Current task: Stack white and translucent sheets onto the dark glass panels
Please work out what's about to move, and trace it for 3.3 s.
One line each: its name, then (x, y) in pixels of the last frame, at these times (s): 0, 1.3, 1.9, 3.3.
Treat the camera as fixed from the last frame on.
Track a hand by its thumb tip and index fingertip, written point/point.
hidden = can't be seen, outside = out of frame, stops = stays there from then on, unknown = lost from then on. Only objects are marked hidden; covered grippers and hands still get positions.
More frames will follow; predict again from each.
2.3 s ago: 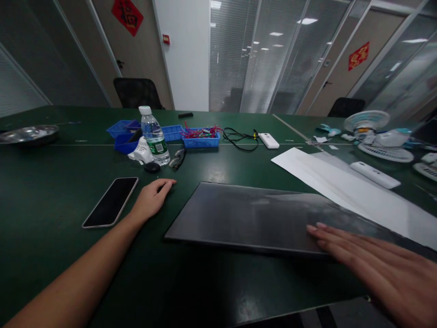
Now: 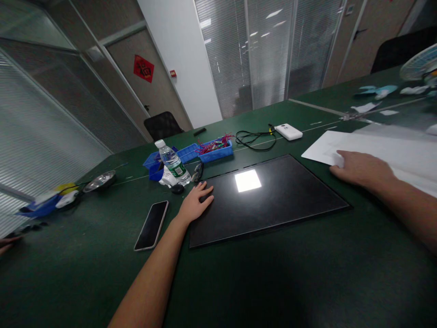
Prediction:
translucent sheet: (399, 155) outside hidden (264, 196)
left hand: (167, 198)/(167, 188) (168, 207)/(168, 194) stops
right hand: (285, 165)/(294, 154) (289, 158)/(317, 152) (297, 158)/(301, 162) (246, 199)/(244, 196)

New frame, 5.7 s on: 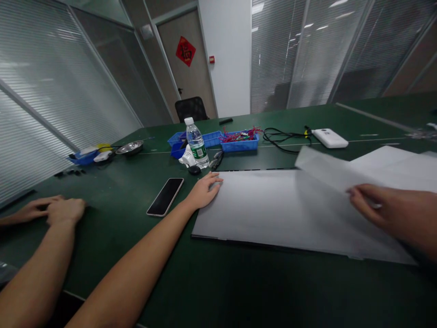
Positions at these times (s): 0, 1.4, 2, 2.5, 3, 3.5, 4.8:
translucent sheet: (362, 196) (285, 216) (284, 216) (283, 218) (281, 216) (278, 212) (284, 213)
translucent sheet: (413, 171) (413, 171) (413, 171) (413, 171) (413, 171) (413, 171) outside
right hand: (307, 197)/(309, 195) (281, 210)/(268, 198) (277, 215)/(265, 207) (288, 202)/(276, 194) (295, 214)/(277, 195) (280, 253)/(252, 217) (344, 183)/(357, 182)

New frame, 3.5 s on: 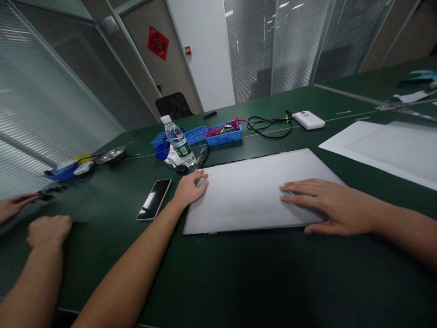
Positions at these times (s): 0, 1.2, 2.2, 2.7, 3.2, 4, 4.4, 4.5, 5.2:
translucent sheet: (258, 191) (268, 191) (268, 191) (268, 191) hidden hidden hidden hidden hidden
translucent sheet: (399, 151) outside (305, 183) (285, 189) (260, 191) (262, 193) (265, 193) stops
glossy white sheet: (382, 150) (382, 150) (382, 150) (382, 150) (382, 150) (382, 150) (382, 150) (382, 150) outside
left hand: (161, 183)/(162, 177) (158, 180)/(157, 173) (158, 181)/(158, 173) (162, 181)/(159, 173) (159, 183)/(156, 171) (157, 180)/(158, 173) stops
right hand: (261, 228)/(234, 200) (314, 156)/(326, 153) (264, 192)/(253, 188) (255, 191)/(246, 182) (260, 191)/(248, 185) (266, 183)/(257, 182) (288, 164)/(282, 157) (304, 158)/(311, 143) (309, 159)/(324, 163)

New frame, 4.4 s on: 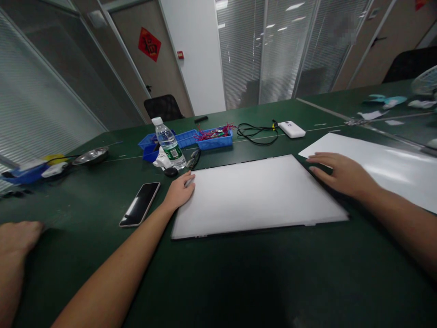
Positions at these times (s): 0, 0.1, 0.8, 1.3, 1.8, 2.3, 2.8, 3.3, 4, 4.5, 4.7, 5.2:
glossy white sheet: (382, 166) (382, 166) (390, 168) (390, 168) (383, 167) (287, 191) (264, 200) (253, 199) (241, 201) (243, 200) stops
right hand: (267, 169)/(262, 163) (279, 164)/(285, 152) (284, 165)/(295, 169) (284, 161)/(300, 164) (295, 153)/(306, 151) (226, 218)/(216, 195) (248, 181)/(248, 178) (237, 203)/(225, 184) (241, 188)/(237, 187) (239, 193)/(234, 190) stops

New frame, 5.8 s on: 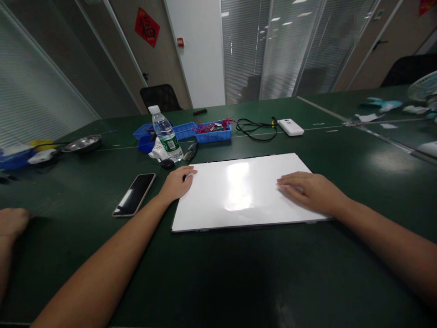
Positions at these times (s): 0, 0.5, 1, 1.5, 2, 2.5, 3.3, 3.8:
glossy white sheet: (248, 191) (250, 190) (250, 190) (261, 182) (255, 186) (258, 182) (306, 197) (310, 211)
left hand: (145, 177)/(150, 174) (145, 177)/(151, 174) (146, 177)/(151, 173) (146, 177)/(151, 171) (146, 177)/(152, 172) (156, 183)/(160, 180) (191, 229)/(184, 233) (192, 235)/(195, 237)
right hand: (237, 189)/(231, 187) (250, 171)/(259, 160) (271, 160)/(269, 154) (286, 157)/(278, 142) (277, 160)/(265, 151) (265, 168)/(262, 152) (327, 203)/(328, 180) (248, 260)/(226, 243)

